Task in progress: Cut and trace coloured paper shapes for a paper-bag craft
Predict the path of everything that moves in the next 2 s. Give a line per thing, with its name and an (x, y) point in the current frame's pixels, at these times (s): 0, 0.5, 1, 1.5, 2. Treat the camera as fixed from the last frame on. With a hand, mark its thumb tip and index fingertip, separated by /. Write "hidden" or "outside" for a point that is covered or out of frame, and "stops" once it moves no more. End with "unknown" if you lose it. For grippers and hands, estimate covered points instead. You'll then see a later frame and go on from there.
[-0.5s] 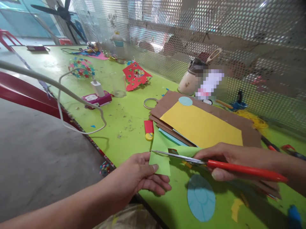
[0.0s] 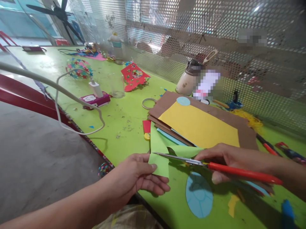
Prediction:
red-handled scissors: (214, 167) (210, 168) (218, 181) outside (303, 205)
small green paper piece: (160, 165) (159, 166) (158, 170) (167, 208) outside
large green paper sheet: (165, 146) (166, 145) (174, 151) stops
left hand: (160, 168)/(163, 169) (160, 169)/(163, 172) (158, 173)/(163, 176) (171, 214)/(169, 216) outside/(218, 208)
right hand: (209, 183)/(195, 171) (208, 183)/(193, 173) (214, 199)/(200, 189) outside outside

